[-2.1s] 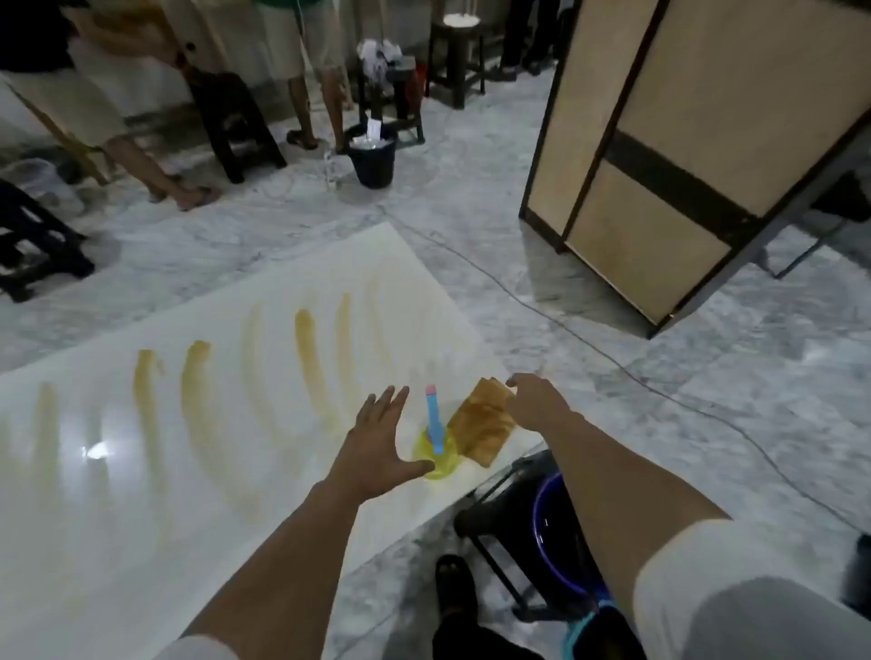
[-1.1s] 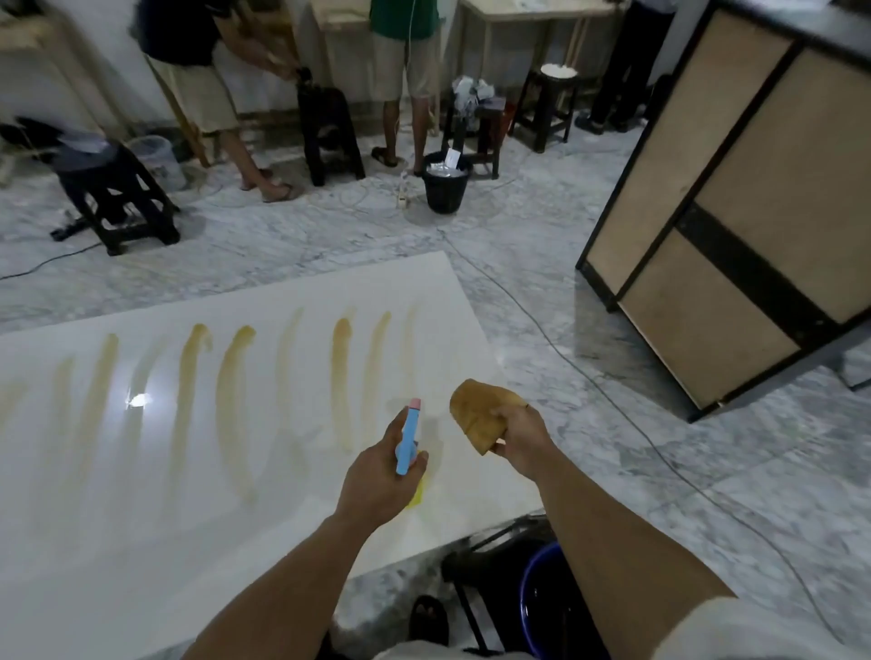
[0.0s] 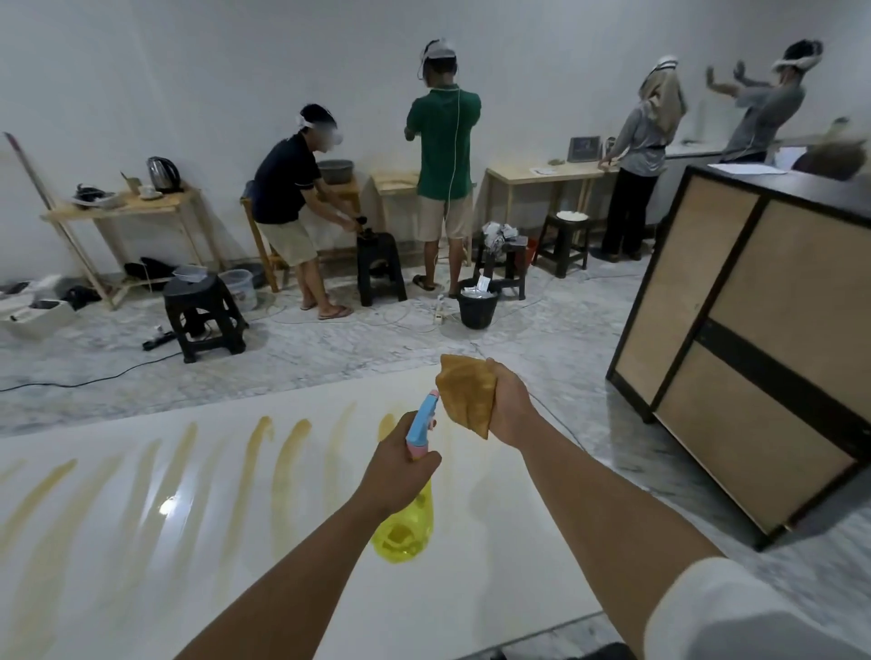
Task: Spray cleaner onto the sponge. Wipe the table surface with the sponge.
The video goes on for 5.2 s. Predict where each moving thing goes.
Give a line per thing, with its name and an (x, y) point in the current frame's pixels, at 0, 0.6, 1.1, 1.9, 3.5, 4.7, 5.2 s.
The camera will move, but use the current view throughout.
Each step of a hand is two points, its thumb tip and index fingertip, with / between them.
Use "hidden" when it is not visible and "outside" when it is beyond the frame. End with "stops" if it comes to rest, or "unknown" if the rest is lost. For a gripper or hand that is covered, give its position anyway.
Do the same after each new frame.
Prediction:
yellow spray bottle with blue trigger: (410, 490) (421, 505) (425, 517) (405, 541) (401, 504) outside (362, 580)
flat brown sponge cloth: (467, 393) (460, 385) (466, 390) (457, 521) (470, 527) (572, 619) (447, 612)
left hand: (437, 458)/(439, 423) (445, 464)/(448, 438) (456, 471)/(455, 452) (427, 492)/(418, 475) (417, 475)/(410, 450) (402, 611)/(396, 570) (387, 543)/(379, 514)
right hand: (489, 359)/(460, 374) (488, 348)/(448, 362) (493, 353)/(454, 367) (474, 481)/(443, 496) (462, 567)/(450, 537) (563, 566)/(565, 592) (424, 633)/(427, 605)

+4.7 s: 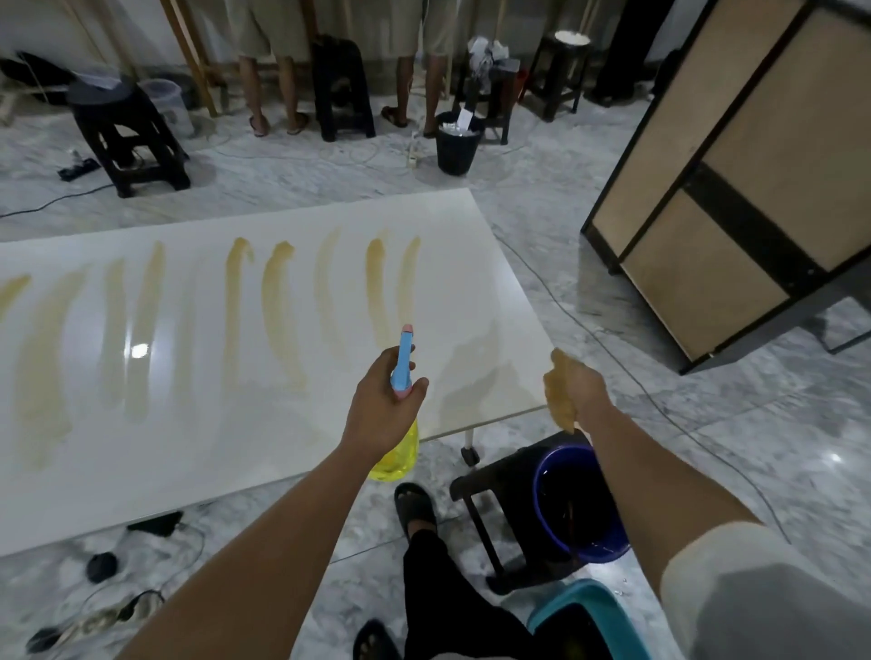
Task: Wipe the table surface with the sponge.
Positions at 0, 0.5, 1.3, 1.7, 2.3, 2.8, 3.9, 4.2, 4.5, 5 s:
yellow spray bottle with blue trigger: (397, 418) (375, 368) (346, 256) (342, 273) (332, 370) (315, 442) (324, 243) (318, 253) (313, 286) (289, 391)
flat brown sponge cloth: (562, 391) (449, 401) (420, 178) (412, 245) (413, 374) (430, 511) (392, 180) (379, 228) (372, 279) (372, 416)
left hand: (421, 380)/(413, 351) (396, 338)/(386, 316) (358, 240)/(346, 205) (351, 255)/(339, 226) (346, 338)/(333, 308) (335, 391)/(319, 356) (334, 230)/(321, 189) (328, 242)/(312, 200) (327, 269)/(312, 230) (310, 355)/(296, 319)
right hand: (554, 357)/(554, 375) (428, 411)/(426, 396) (420, 179)/(418, 184) (401, 257)/(396, 251) (405, 398)/(393, 382) (421, 485)/(413, 494) (389, 167)/(381, 175) (367, 237)/(365, 236) (362, 294)/(355, 284) (355, 436)/(350, 429)

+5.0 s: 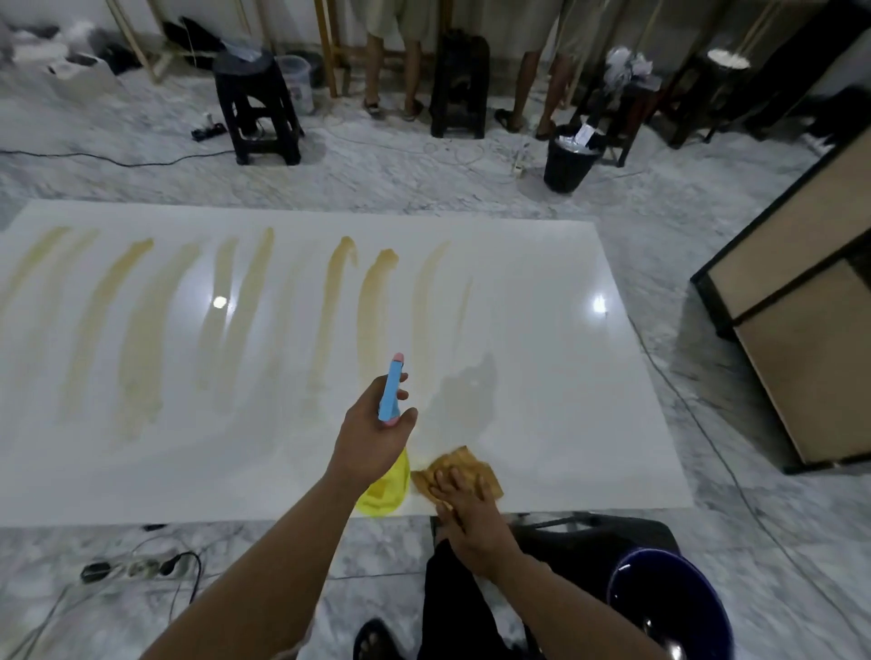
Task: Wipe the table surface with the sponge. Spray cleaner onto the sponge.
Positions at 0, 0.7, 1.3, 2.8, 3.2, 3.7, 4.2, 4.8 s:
yellow spray bottle with blue trigger: (385, 449) (409, 358) (383, 304) (263, 423) (254, 416) (295, 421) (313, 435) (306, 445)
flat brown sponge cloth: (457, 478) (493, 316) (468, 298) (441, 320) (446, 243) (463, 224) (476, 207) (482, 207)
left hand: (413, 407)/(410, 368) (433, 323)/(426, 292) (400, 283)/(392, 246) (314, 367)/(310, 328) (311, 358)/(313, 325) (338, 357)/(348, 332) (378, 372)/(395, 336) (373, 385)/(379, 367)
right hand: (438, 503)/(428, 481) (518, 283)/(492, 296) (459, 317)/(450, 305) (499, 289)/(447, 286) (518, 209)/(457, 210) (535, 171)/(480, 185) (558, 148)/(495, 171) (558, 146)/(502, 166)

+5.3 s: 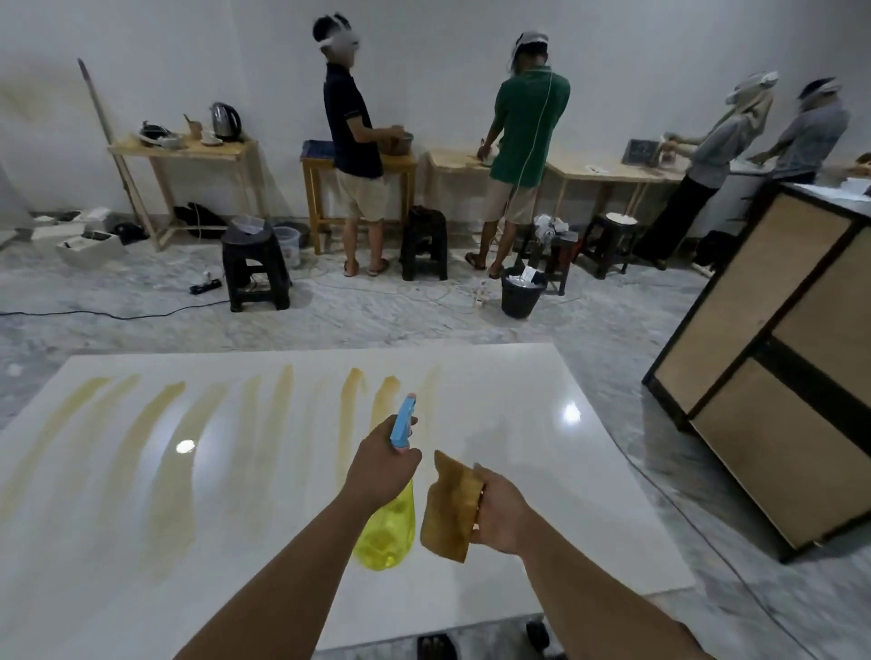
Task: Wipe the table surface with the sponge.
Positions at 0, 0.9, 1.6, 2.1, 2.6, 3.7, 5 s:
yellow spray bottle with blue trigger: (389, 497) (404, 415) (391, 555) (366, 524) (349, 409) (295, 574) (315, 430)
flat brown sponge cloth: (452, 506) (436, 366) (452, 575) (453, 504) (412, 330) (380, 608) (384, 375)
left hand: (417, 455)/(417, 426) (406, 402)/(405, 381) (399, 521)/(401, 479) (380, 489)/(380, 449) (354, 398)/(357, 365) (311, 542)/(311, 513) (321, 415)/(316, 392)
right hand: (475, 467)/(448, 485) (428, 380)/(423, 375) (443, 619)/(426, 605) (483, 468)/(460, 480) (415, 321)/(414, 329) (371, 631)/(366, 613) (375, 396)/(372, 389)

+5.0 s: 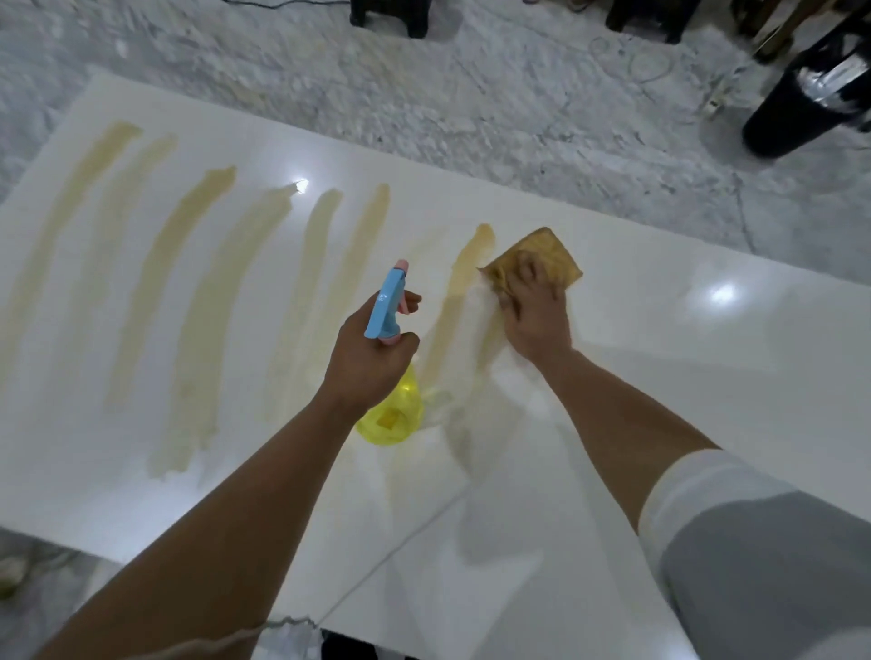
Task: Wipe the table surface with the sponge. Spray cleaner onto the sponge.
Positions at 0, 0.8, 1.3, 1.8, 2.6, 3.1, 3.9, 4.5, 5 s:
yellow spray bottle with blue trigger: (388, 372) (240, 630) outside outside outside outside outside (280, 543) (367, 356)
flat brown sponge cloth: (532, 264) (397, 617) outside outside (404, 637) (465, 608) (467, 575) (457, 441) (503, 176)
left hand: (404, 347)/(407, 298) (274, 590)/(289, 558) outside outside outside outside outside (326, 484)/(331, 447) (385, 334)/(407, 273)
right hand: (506, 299)/(504, 278) outside/(374, 606) outside outside/(443, 629) outside/(494, 627) outside/(586, 573) outside/(571, 546) (503, 420)/(475, 414) (505, 184)/(495, 195)

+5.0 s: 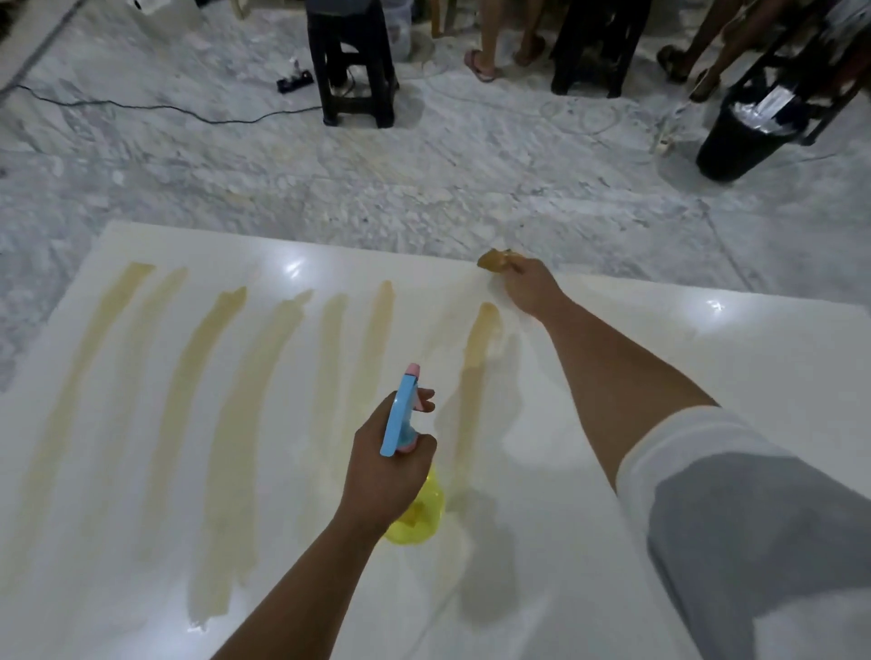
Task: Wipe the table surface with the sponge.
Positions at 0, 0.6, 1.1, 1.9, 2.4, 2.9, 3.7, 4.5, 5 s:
yellow spray bottle with blue trigger: (408, 474) (354, 622) outside (320, 536) (307, 497) (264, 622) outside (247, 455) (198, 567)
flat brown sponge cloth: (497, 261) (454, 494) outside (477, 298) (442, 297) (409, 439) outside (425, 278) (376, 440)
left hand: (420, 444)/(435, 388) (380, 572)/(391, 521) outside (345, 496)/(354, 446) (321, 467)/(325, 405) (288, 581)/(290, 534) outside (256, 430)/(263, 378) (218, 534)/(226, 466)
right hand: (500, 269)/(492, 278) (445, 549)/(431, 507) outside (486, 289)/(474, 290) (413, 323)/(431, 289) (393, 485)/(392, 445) outside (402, 299)/(408, 290) (358, 490)/(361, 444)

